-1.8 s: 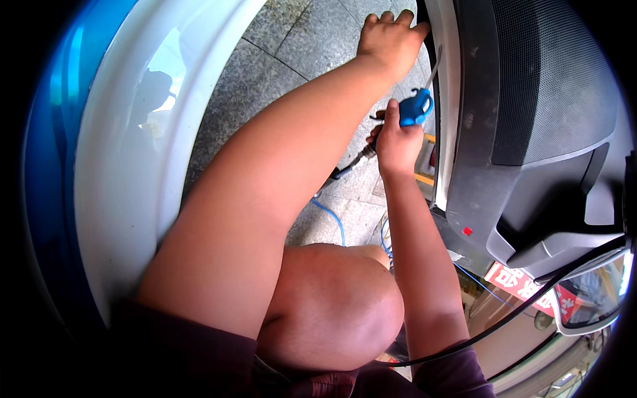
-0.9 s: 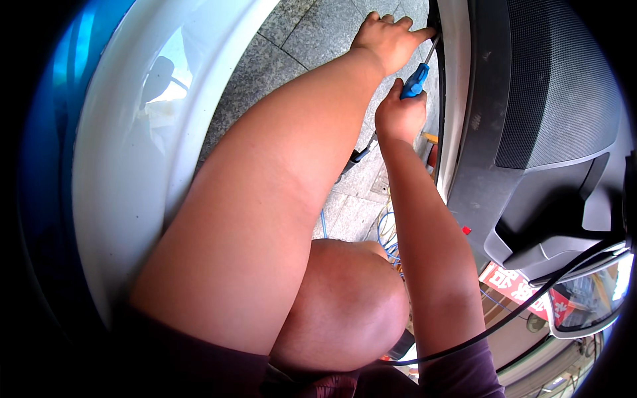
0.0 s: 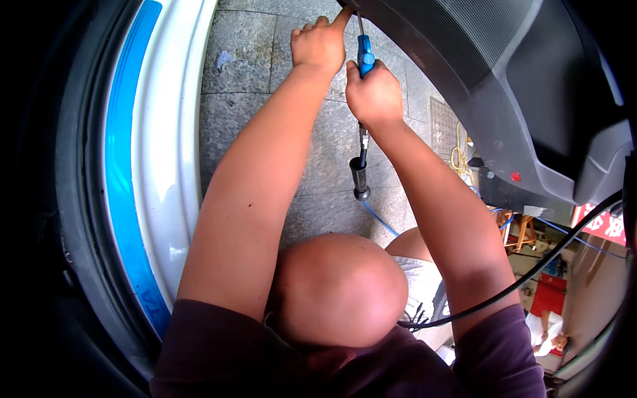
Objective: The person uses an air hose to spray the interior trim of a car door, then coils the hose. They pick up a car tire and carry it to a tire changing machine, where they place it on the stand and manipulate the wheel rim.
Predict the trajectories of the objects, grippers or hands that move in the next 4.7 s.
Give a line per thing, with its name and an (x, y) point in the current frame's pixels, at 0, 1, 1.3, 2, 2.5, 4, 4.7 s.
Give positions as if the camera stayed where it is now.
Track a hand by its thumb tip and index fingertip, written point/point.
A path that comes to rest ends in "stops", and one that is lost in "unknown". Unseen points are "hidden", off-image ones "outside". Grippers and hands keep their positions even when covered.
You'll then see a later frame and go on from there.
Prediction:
blue air blow gun: (365, 56) (349, 45) (357, 49) (334, 48) (350, 57) (356, 53) (380, 65)
blue air hose: (380, 219) (501, 232) (501, 233) (498, 234) (371, 214) (436, 247) (374, 220)
left hand: (332, 39)/(347, 13) (317, 42)/(326, 20) (318, 42)/(328, 18) (325, 42)/(336, 15) (329, 36)/(346, 9) (323, 36)/(346, 7) (320, 26)/(328, 2)
right hand: (352, 67)/(368, 77) (343, 63)/(353, 72) (348, 67)/(360, 75) (332, 70)/(348, 68) (345, 75)/(367, 69) (349, 69)/(375, 63) (371, 81)/(387, 85)

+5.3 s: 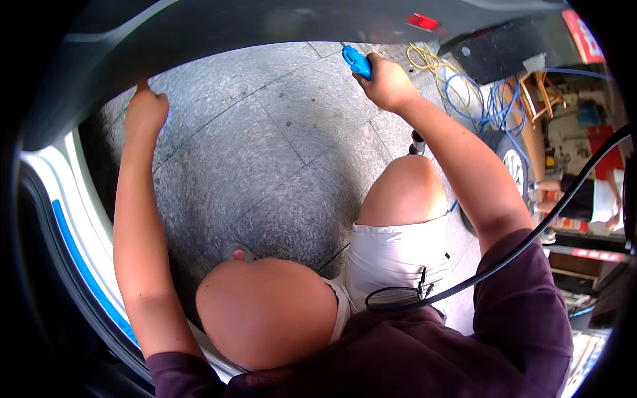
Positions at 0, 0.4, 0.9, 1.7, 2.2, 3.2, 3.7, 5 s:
blue air blow gun: (357, 62) (416, 78) (448, 144) (556, 267) (574, 249) hidden hidden (206, 390)
blue air hose: (483, 101) (506, 109) (517, 113) (555, 121) (588, 113) (611, 129) (599, 115) (561, 85)
white car door with gray trim: (229, 20) outside hidden hidden hidden hidden hidden hidden
left hand: (158, 95)/(146, 77) (215, 87)/(212, 62) (347, 109)/(350, 103) (488, 224)/(480, 217) (589, 268)/(567, 243) unknown
right hand: (358, 75)/(369, 69) (417, 91)/(422, 86) (447, 153)/(449, 142) (560, 269)/(553, 267) (572, 264)/(566, 248) (607, 169)/(601, 159) (592, 176)/(587, 168) (567, 326)/(563, 331)

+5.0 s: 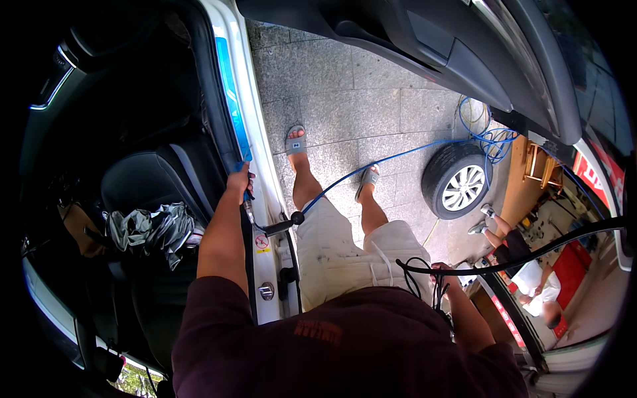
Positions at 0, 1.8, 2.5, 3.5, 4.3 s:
blue air blow gun: (244, 169) (367, 158) (537, 257) (453, 252) (472, 236)
blue air hose: (488, 134) (500, 143) (518, 166) (497, 141) (490, 136)
white car door with gray trim: (448, 50) (448, 50) (448, 50) (448, 50) (463, 70)
left hand: (245, 159)/(249, 176) (376, 166)/(374, 163) (533, 261)/(538, 251) (511, 141)/(509, 134) (560, 85)/(561, 70)
right hand: (436, 267)/(432, 268) (424, 245)/(423, 241) (484, 246)/(495, 237) (452, 240)/(450, 239) (469, 225)/(467, 223)

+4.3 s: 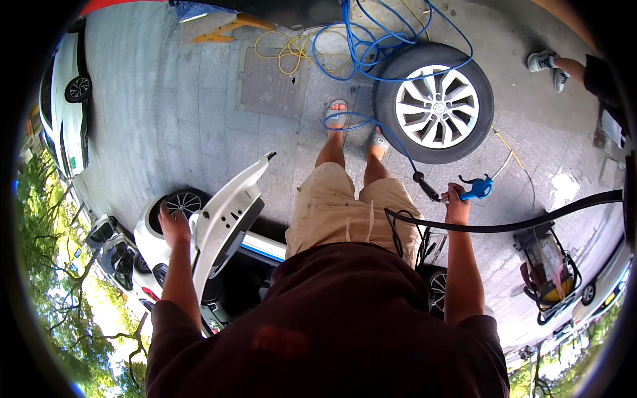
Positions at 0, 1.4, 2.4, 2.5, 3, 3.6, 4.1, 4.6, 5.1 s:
blue air blow gun: (478, 189) (358, 250) (377, 248) (380, 246) (428, 241) (553, 234) hidden hidden hidden
blue air hose: (373, 42) (378, 29) (344, 41) (356, 38) (432, 9) outside hidden hidden hidden
left hand: (173, 212)/(163, 202) (373, 39)/(387, 32) (332, 75)/(337, 70) (339, 72)/(347, 68) outside unknown
right hand: (450, 188)/(448, 184) (338, 234)/(337, 233) (358, 233)/(357, 233) (362, 231)/(362, 231) (421, 228)/(425, 225) (550, 204)/(552, 202) unknown

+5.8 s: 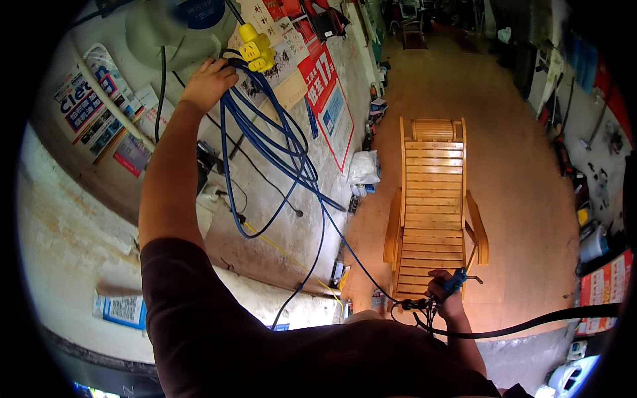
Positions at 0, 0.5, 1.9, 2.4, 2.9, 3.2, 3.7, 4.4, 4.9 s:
blue air blow gun: (454, 282) (441, 245) (229, 253) (251, 256) (247, 258) hidden hidden hidden hidden
blue air hose: (274, 139) (290, 192) stops
left hand: (223, 83)/(231, 78) (200, 94)/(211, 74) outside outside outside outside outside (431, 355)/(433, 353) (389, 323)/(392, 316)
right hand: (430, 285)/(432, 275) (416, 251)/(416, 243) (237, 257)/(245, 256) (259, 261)/(265, 261) (258, 266)/(263, 265) (324, 256)/(324, 247) (344, 331)/(346, 329) (305, 387)/(302, 385) outside

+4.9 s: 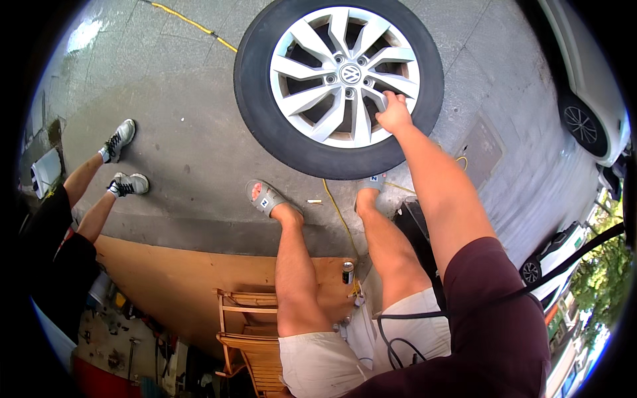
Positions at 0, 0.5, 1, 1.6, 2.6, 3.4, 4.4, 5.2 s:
car tire with silver rim: (341, 82) (322, 96) (238, 246) (174, 309) (149, 336) (161, 342) (176, 349) (189, 356)
left hand: (292, 382)/(292, 382) (325, 369)/(326, 367) (314, 330)/(312, 323) (203, 334)/(212, 317) (172, 338)/(178, 328) (169, 342)/(177, 331) (192, 364)/(196, 361) (264, 382)/(269, 380)
right hand: (380, 113)/(387, 92) (370, 115)/(384, 99) (245, 204)/(267, 199) (117, 255)/(126, 243) (131, 321)/(120, 303) (154, 334)/(134, 321) (170, 347)/(154, 344) (186, 354)/(170, 349)

